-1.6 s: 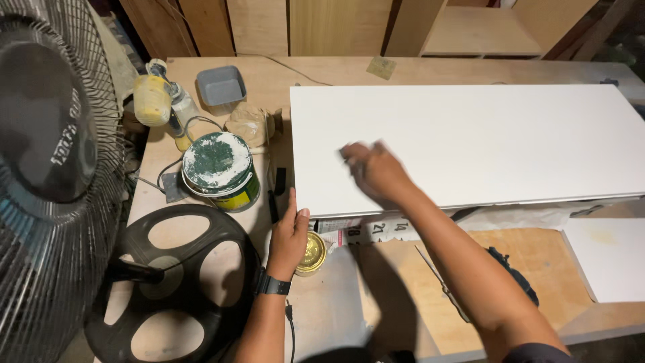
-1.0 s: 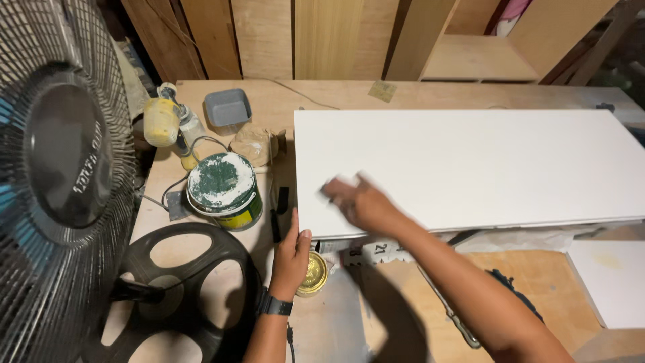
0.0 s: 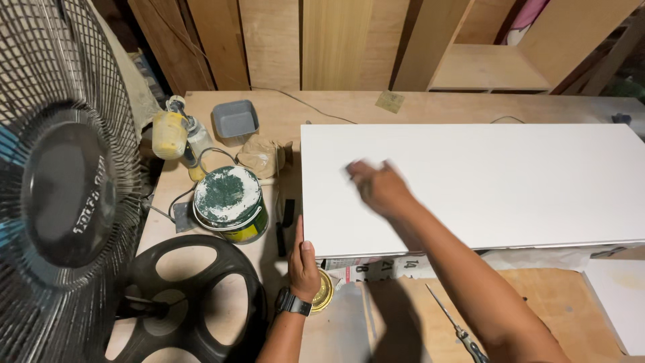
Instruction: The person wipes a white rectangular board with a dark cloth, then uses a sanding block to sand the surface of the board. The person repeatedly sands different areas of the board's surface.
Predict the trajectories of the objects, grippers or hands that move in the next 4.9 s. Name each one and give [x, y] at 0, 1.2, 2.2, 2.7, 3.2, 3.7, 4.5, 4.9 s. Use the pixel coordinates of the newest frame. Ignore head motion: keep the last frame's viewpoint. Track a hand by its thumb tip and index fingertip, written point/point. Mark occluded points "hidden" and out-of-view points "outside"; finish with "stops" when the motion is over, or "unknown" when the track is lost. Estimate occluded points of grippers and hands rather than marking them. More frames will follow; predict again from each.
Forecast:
dark gray sandpaper piece: [354, 170] [326, 180] [327, 140] [312, 144] [343, 127] [350, 150] [455, 122] [437, 126]
right hand: [359, 177]/[349, 171] [330, 191]/[319, 178] [333, 149]/[319, 138] [311, 150]/[302, 142] [338, 131]/[338, 122] [355, 157]/[344, 152] [478, 114]/[462, 112] [457, 115]/[439, 118]

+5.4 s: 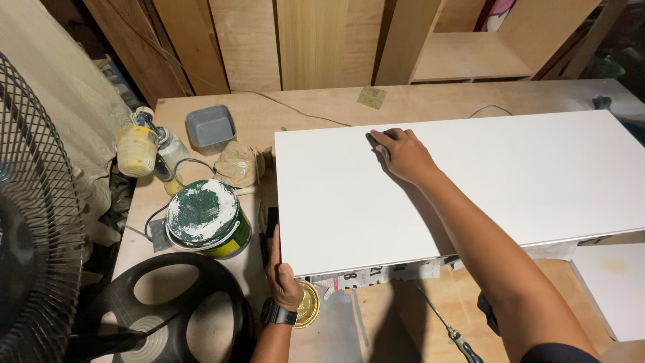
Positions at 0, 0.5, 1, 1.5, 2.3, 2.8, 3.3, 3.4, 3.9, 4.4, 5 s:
dark gray sandpaper piece: [378, 143] [377, 139] [376, 139] [375, 128] [358, 154] [378, 141] [375, 147] [396, 137] [358, 157] [394, 136] [390, 131]
right hand: [381, 147]/[373, 132] [398, 148]/[373, 134] [385, 147]/[378, 145] [387, 134]/[371, 122] [384, 163]/[351, 151] [382, 150]/[378, 138] [394, 159]/[371, 140] [406, 146]/[395, 131] [364, 164]/[350, 154] [403, 146]/[396, 131] [403, 142]/[389, 126]

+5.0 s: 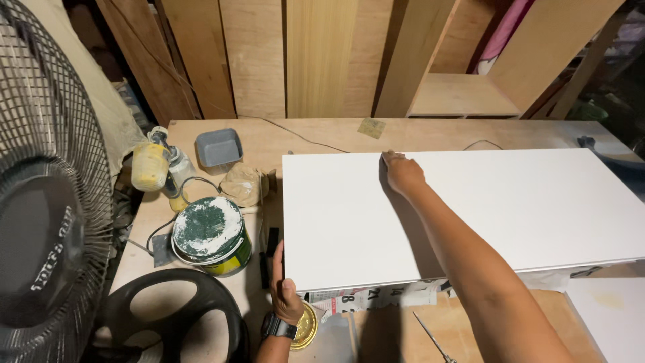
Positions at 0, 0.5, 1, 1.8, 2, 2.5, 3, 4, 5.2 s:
dark gray sandpaper piece: [388, 158] [354, 182] [397, 168] [354, 194] [391, 172] [352, 195] [393, 177] [372, 191] [396, 195]
left hand: [284, 280]/[282, 243] [283, 280]/[281, 244] [283, 280]/[281, 243] [281, 282]/[279, 244] [285, 275]/[279, 244] [315, 205]/[309, 186] [323, 220]/[313, 194] [315, 210]/[293, 184] [316, 211]/[293, 184]
right hand: [401, 169]/[387, 154] [375, 192]/[349, 179] [403, 175]/[403, 161] [376, 207]/[346, 195] [400, 186]/[387, 168] [365, 208]/[345, 196] [402, 188]/[390, 175] [378, 201]/[366, 190] [400, 205]/[396, 198]

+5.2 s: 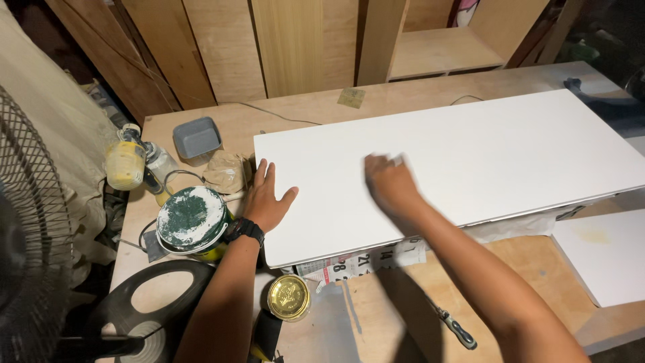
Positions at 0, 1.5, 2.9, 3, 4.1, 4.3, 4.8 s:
dark gray sandpaper piece: [375, 163] [370, 193] [384, 192] [402, 210] [399, 190] [381, 175] [389, 179]
left hand: [296, 188]/[271, 165] [361, 212]/[379, 193] [380, 208]/[380, 194] [405, 228]/[405, 211] [395, 205]/[401, 193] [380, 188]/[377, 179] [391, 190]/[388, 182]
right hand: [379, 173]/[376, 166] [416, 306]/[404, 307] [434, 190]/[430, 187] stops

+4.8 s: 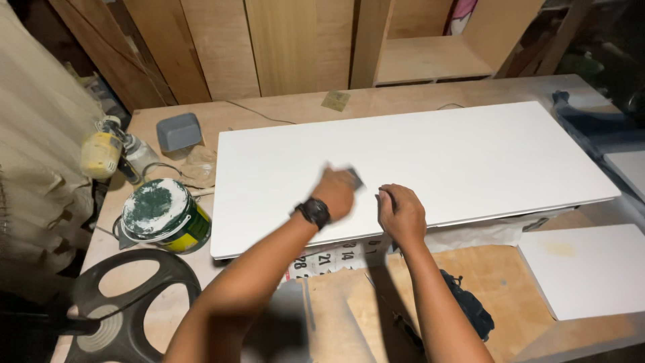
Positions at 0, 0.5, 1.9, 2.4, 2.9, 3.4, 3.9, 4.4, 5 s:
dark gray sandpaper piece: [350, 179] [317, 159] [312, 180] [336, 189] [321, 168] [325, 184] [324, 190] [331, 203] [336, 229]
left hand: [350, 191]/[349, 183] [317, 172]/[324, 159] [313, 188]/[321, 178] [331, 199]/[341, 185] [320, 180]/[328, 167] [328, 186]/[334, 183] [320, 203]/[331, 192] [324, 216]/[339, 204] [330, 246]/[348, 236]

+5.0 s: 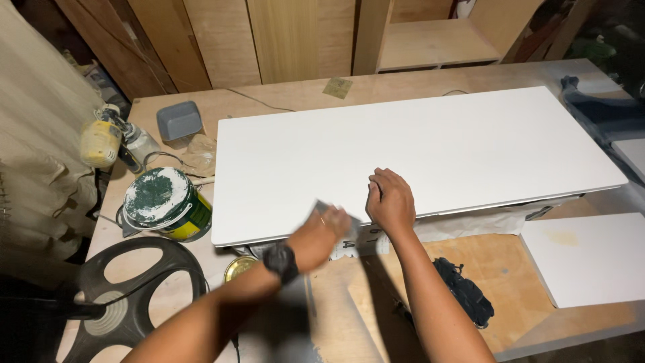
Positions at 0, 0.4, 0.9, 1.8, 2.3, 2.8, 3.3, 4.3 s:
dark gray sandpaper piece: [336, 217] [342, 215] [322, 199] [291, 212] [273, 204] [303, 219] [311, 218] [289, 187]
left hand: [330, 234]/[348, 224] [335, 230]/[351, 218] [320, 218]/[330, 196] [295, 237]/[301, 209] [281, 227]/[280, 198] [314, 236]/[310, 214] [325, 235]/[322, 214] [295, 198]/[292, 182]

